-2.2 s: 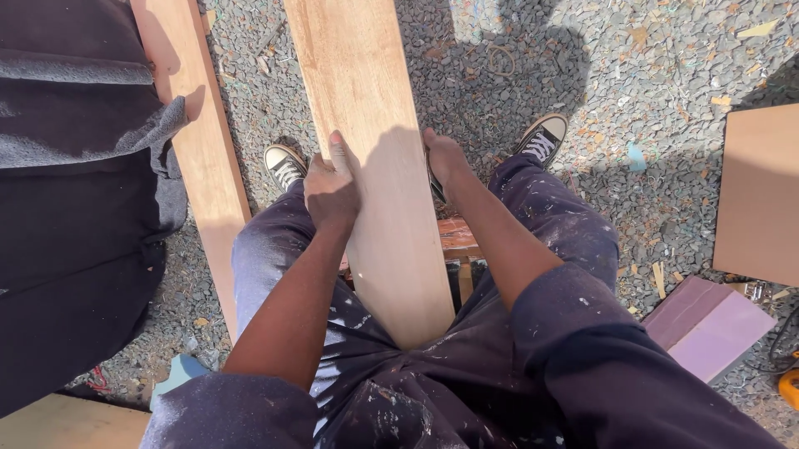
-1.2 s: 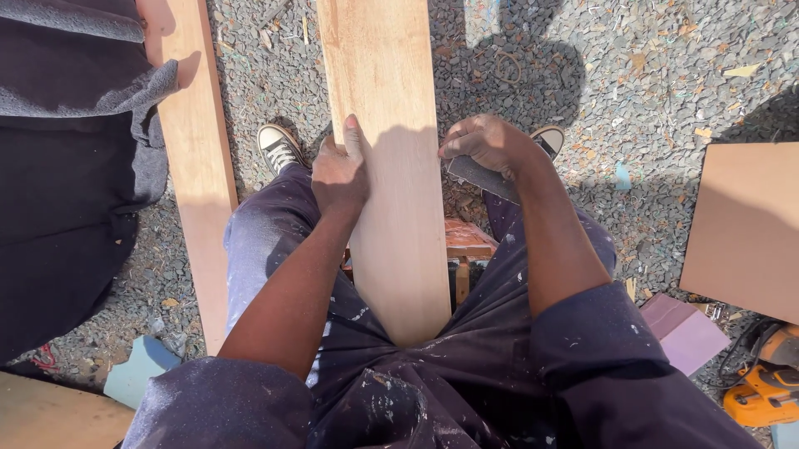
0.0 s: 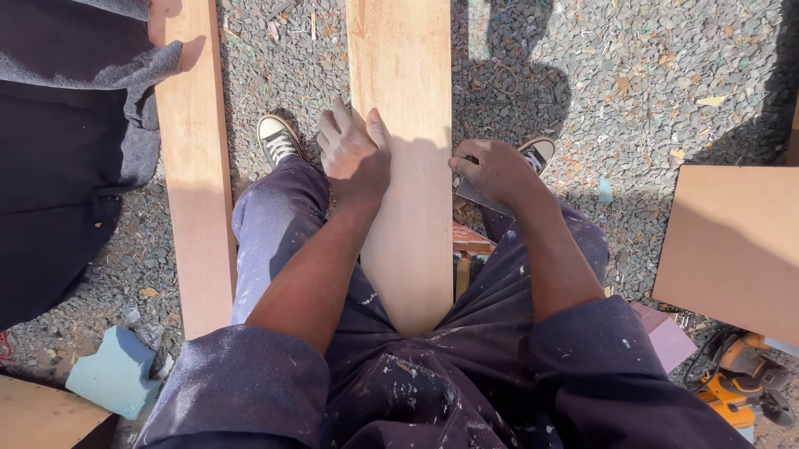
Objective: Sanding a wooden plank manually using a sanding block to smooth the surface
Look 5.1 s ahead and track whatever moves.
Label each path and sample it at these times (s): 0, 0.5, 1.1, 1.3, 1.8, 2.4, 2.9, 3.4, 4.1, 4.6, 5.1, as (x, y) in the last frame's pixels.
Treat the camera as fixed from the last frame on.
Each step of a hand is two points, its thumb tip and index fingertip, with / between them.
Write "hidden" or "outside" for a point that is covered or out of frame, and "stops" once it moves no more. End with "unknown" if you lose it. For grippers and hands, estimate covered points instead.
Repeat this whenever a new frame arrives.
light wooden plank: (404, 131) (411, 133) (409, 129) (405, 135) (410, 138) (408, 137) (407, 136) (409, 136) (408, 151) (408, 143) (409, 131)
dark folded sandpaper: (476, 193) (481, 200) (452, 213) (438, 195) (448, 178) (438, 96) (465, 169) (455, 141) (463, 171) (440, 164) (439, 162)
left hand: (370, 109)/(335, 95) (405, 122)/(401, 90) (398, 117)/(359, 75) (391, 115)/(337, 93) (395, 116)/(343, 95) (389, 118)/(341, 98) (388, 120)/(345, 99) (388, 117)/(347, 97) (384, 128)/(343, 109) (388, 125)/(349, 107) (389, 117)/(352, 101)
right hand: (455, 151)/(458, 164) (464, 165)/(464, 178) (469, 165)/(464, 162) (460, 134)/(470, 134) (476, 128)/(460, 148) (448, 28)/(491, 10) (477, 100)/(453, 113) (475, 82)/(477, 88) (478, 111)/(454, 121) (451, 100)/(487, 96) (441, 101)/(483, 89)

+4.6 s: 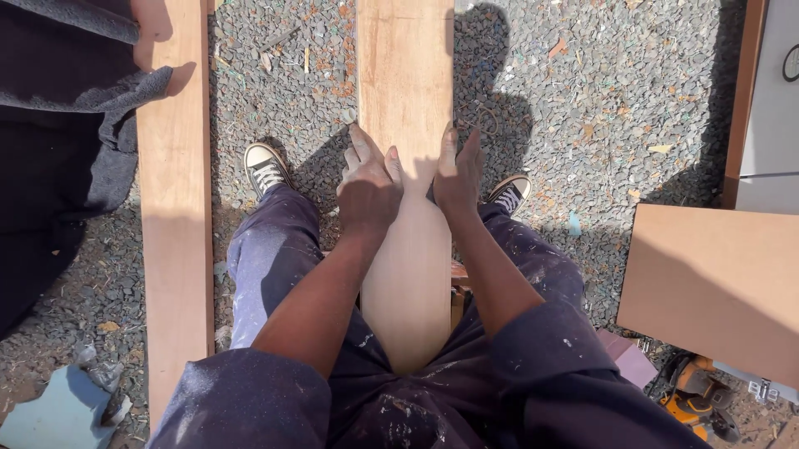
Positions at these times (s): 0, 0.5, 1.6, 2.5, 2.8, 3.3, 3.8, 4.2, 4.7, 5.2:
dark folded sandpaper: (434, 190) (434, 188) (459, 226) (458, 238) (457, 218) (458, 251) (459, 197) (464, 236) (471, 216) (479, 201)
right hand: (451, 131)/(479, 130) (441, 132)/(476, 123) (470, 147)/(442, 156) (465, 185)/(439, 196) (442, 219)/(449, 210) (444, 263)/(443, 248) (458, 194)/(452, 189) (466, 225)/(456, 215) (454, 202)/(457, 188) (454, 210)/(456, 191)

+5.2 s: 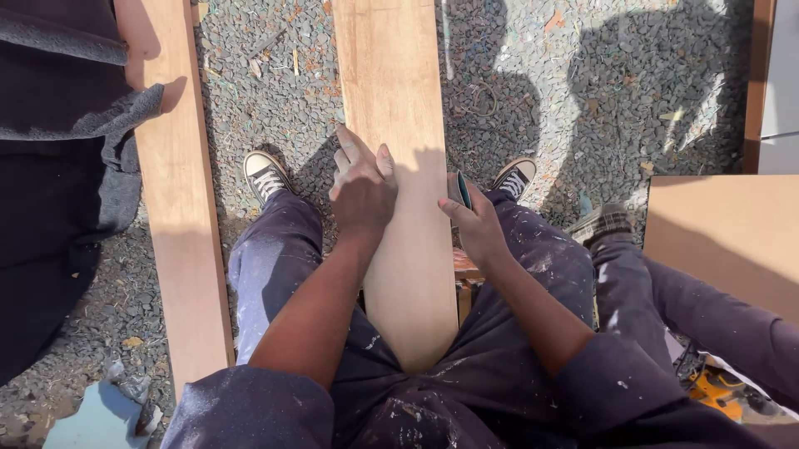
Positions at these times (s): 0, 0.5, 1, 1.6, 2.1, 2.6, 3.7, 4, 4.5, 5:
dark folded sandpaper: (463, 192) (480, 117) (453, 145) (454, 157) (452, 145) (453, 152) (456, 216) (448, 141) (414, 101) (391, 104)
left hand: (382, 150)/(338, 129) (384, 146)/(339, 127) (386, 146)/(344, 127) (385, 147)/(341, 130) (382, 150)/(337, 131) (381, 152)/(334, 131) (380, 153)/(340, 142) (382, 157)/(345, 145) (364, 152)/(368, 137) (328, 141)/(392, 136)
right hand: (437, 204)/(439, 184) (472, 126)/(472, 135) (432, 151)/(446, 157) (435, 157)/(446, 173) (461, 85)/(446, 95) (450, 145)/(441, 153) (466, 183)/(457, 200) (454, 123)/(464, 124) (418, 79)/(428, 46) (372, 102)/(393, 50)

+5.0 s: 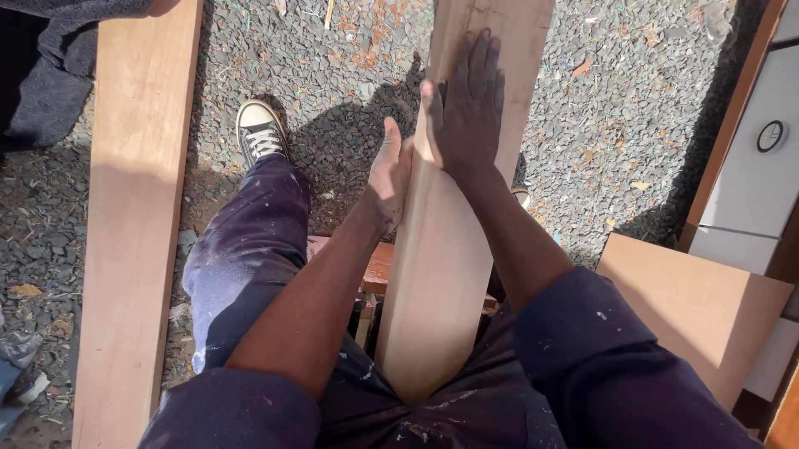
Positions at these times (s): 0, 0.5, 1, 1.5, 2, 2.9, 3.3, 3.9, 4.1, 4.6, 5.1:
light wooden plank: (459, 168) (468, 178) (466, 177) (447, 172) (458, 174) (468, 162) (468, 161) (476, 167) (466, 165) (468, 164) (461, 160)
dark folded sandpaper: (444, 95) (415, 206) (411, 288) (406, 223) (439, 103) hidden hidden hidden hidden hidden hidden
left hand: (383, 114)/(443, 130) (376, 122)/(447, 137) (414, 123)/(428, 106) (360, 56)/(386, 52) (364, 47)/(398, 69) (394, 50)/(408, 88) (406, 54)/(419, 88) (382, 41)/(401, 76) (389, 44)/(409, 77) (395, 51)/(410, 84) (401, 45)/(424, 87)
right hand: (425, 85)/(467, 39) (400, 207)/(425, 158) (400, 292)/(421, 246) (395, 220)/(425, 174) (431, 114)/(437, 97) (445, 162)/(425, 155) (422, 176)/(418, 161) (431, 176)/(421, 159) (415, 282)/(393, 269) (411, 248)/(408, 245) (431, 255)/(436, 245)

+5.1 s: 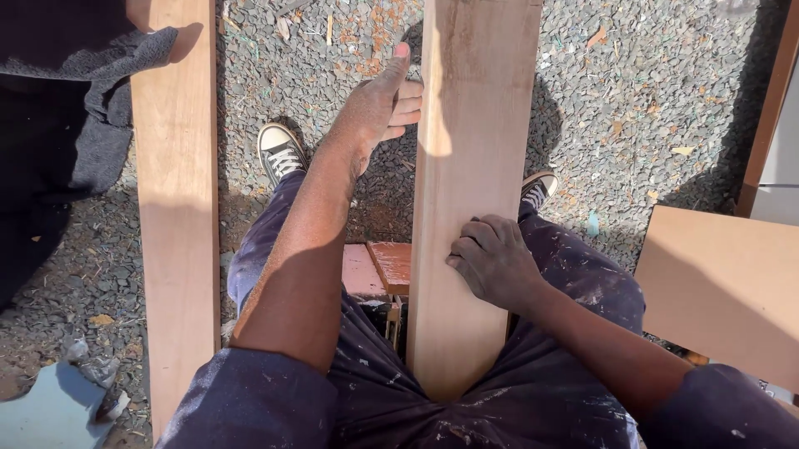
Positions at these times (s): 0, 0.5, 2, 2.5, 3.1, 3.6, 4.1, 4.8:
light wooden plank: (471, 160) (469, 165) (466, 127) (459, 136) (467, 135) (466, 138) (463, 141) (461, 146)
dark folded sandpaper: hidden hidden (435, 156) (445, 202) (417, 213) (416, 250) (412, 225) (426, 182)
left hand: (396, 54)/(428, 92) (375, 47)/(417, 82) (456, 143)/(398, 110) (462, 197)/(413, 157) (450, 153)/(396, 145) (442, 188)/(397, 178) (407, 163)/(405, 167) (439, 170)/(394, 141)
right hand: (451, 258)/(455, 248) (413, 261)/(427, 218) (491, 161)/(511, 132) (494, 161)/(514, 132) (493, 155)/(518, 135) (492, 155)/(519, 135) (491, 149)/(520, 129) (487, 150)/(515, 130)

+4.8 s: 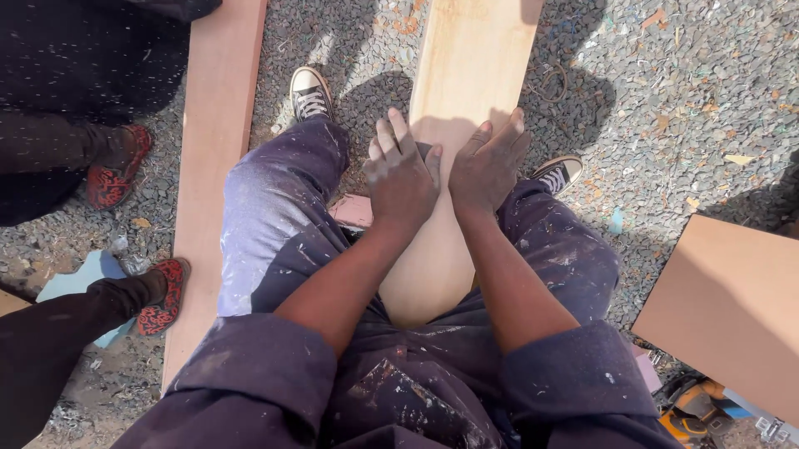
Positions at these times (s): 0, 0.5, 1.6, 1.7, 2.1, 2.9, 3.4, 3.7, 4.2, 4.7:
dark folded sandpaper: (422, 153) (443, 150) (458, 85) (451, 95) (425, 134) (412, 99) (404, 117) (414, 173) (441, 119) (455, 145)
left hand: (437, 144)/(393, 111) (448, 151)/(433, 105) (464, 76)/(449, 28) (476, 43)/(451, 3) (452, 130)/(393, 95) (405, 57)/(418, 71) (387, 74)/(417, 82) (418, 87)/(406, 104) (449, 112)/(418, 72) (458, 143)/(452, 97)

